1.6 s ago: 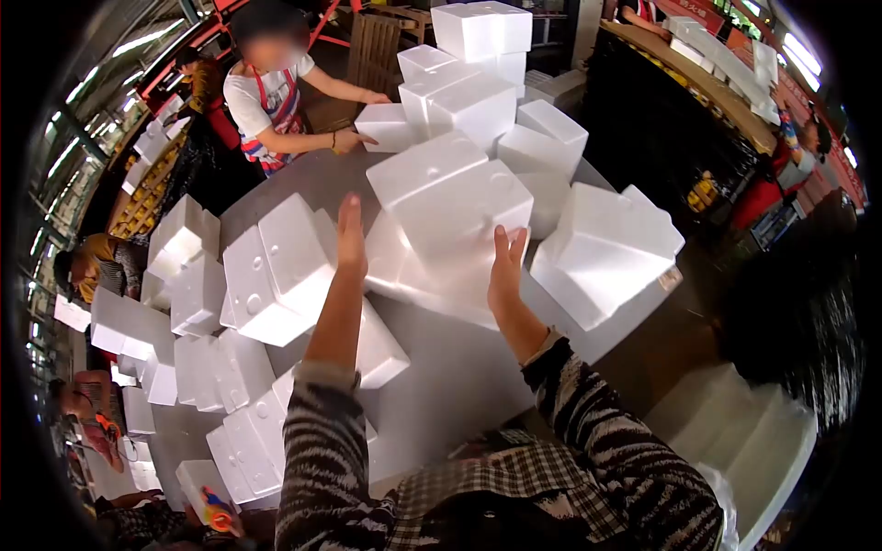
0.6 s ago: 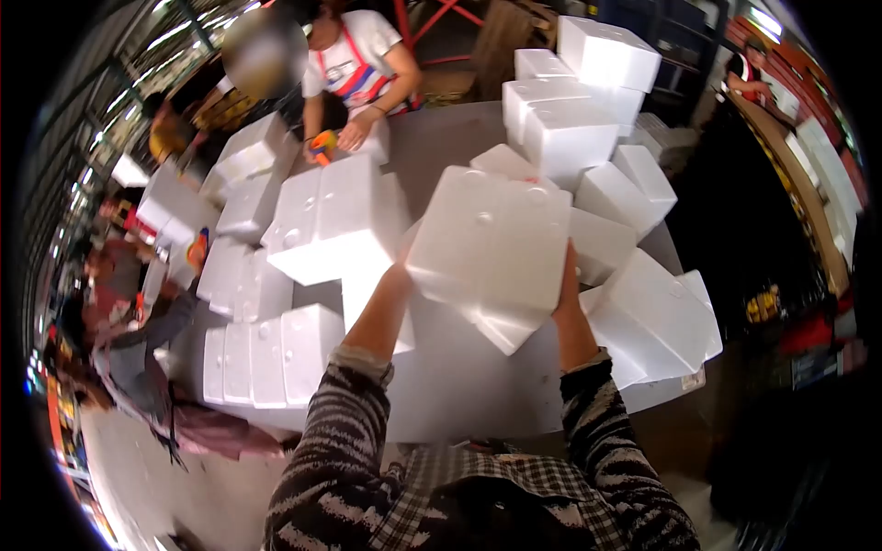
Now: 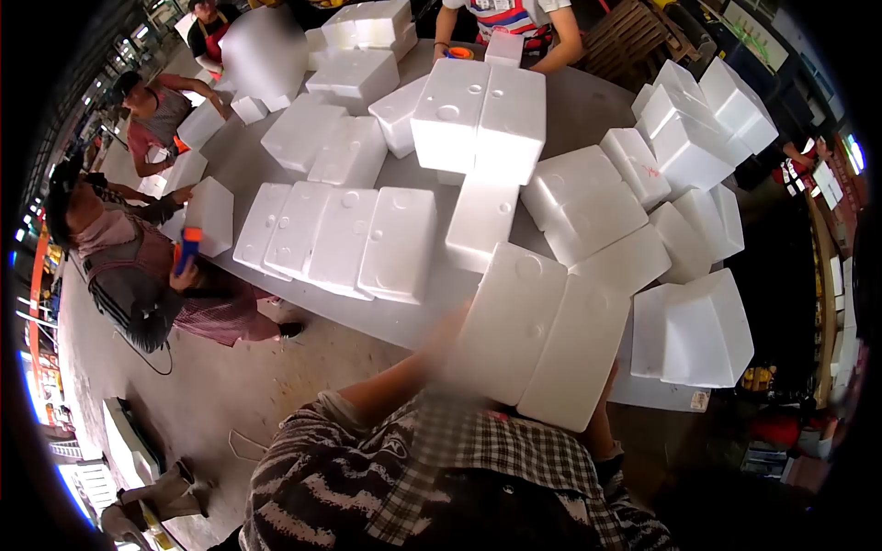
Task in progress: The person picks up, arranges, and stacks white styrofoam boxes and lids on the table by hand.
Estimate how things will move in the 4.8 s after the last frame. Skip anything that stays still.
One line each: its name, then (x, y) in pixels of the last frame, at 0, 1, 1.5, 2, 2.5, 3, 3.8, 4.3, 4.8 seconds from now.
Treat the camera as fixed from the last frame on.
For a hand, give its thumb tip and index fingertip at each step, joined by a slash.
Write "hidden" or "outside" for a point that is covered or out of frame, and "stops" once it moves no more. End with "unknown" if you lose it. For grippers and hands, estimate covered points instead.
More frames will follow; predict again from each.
pair of white styrofoam boxes: (537, 337) (482, 311) stops
pair of white styrofoam boxes: (480, 117) (480, 117) (483, 116) (484, 117) (450, 130) (302, 196) (294, 196) (419, 260) (641, 406)
left hand: (498, 337)/(504, 311) (405, 316)/(408, 312) (400, 109)/(400, 123) (415, 99)/(441, 109) (356, 136)/(386, 130) (233, 215)/(262, 206) (232, 221)/(248, 208) (301, 278)/(337, 263) (595, 437)/(602, 395)

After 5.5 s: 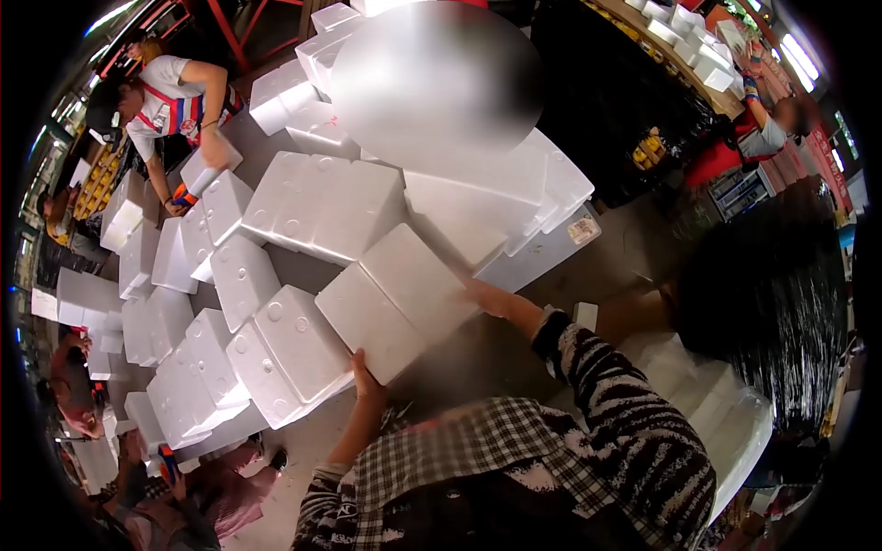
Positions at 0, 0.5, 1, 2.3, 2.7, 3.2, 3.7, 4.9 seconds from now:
left hand: (359, 347)/(376, 337) (363, 380)/(380, 374) (345, 481)/(353, 485) (229, 441)/(243, 434) (226, 444)/(242, 441) (224, 443)/(241, 445) (229, 436)/(237, 453) (224, 436)/(229, 451)
right hand: (450, 298)/(444, 271) (424, 310)/(414, 274) (279, 370)/(252, 346) (264, 386)/(246, 365) stops

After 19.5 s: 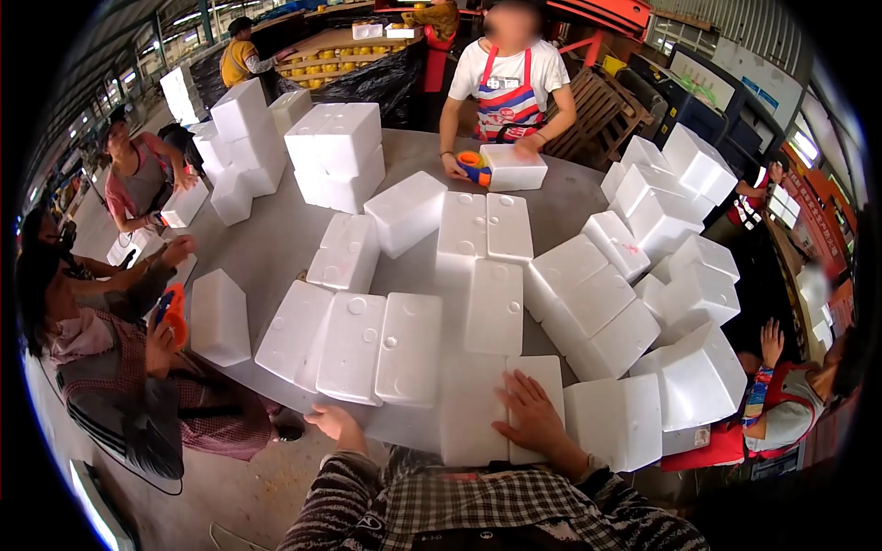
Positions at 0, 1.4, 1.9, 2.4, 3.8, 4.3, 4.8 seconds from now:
left hand: (313, 404)/(304, 415) (327, 407)/(322, 403) (316, 407)/(311, 413) (325, 404)/(307, 410) stops

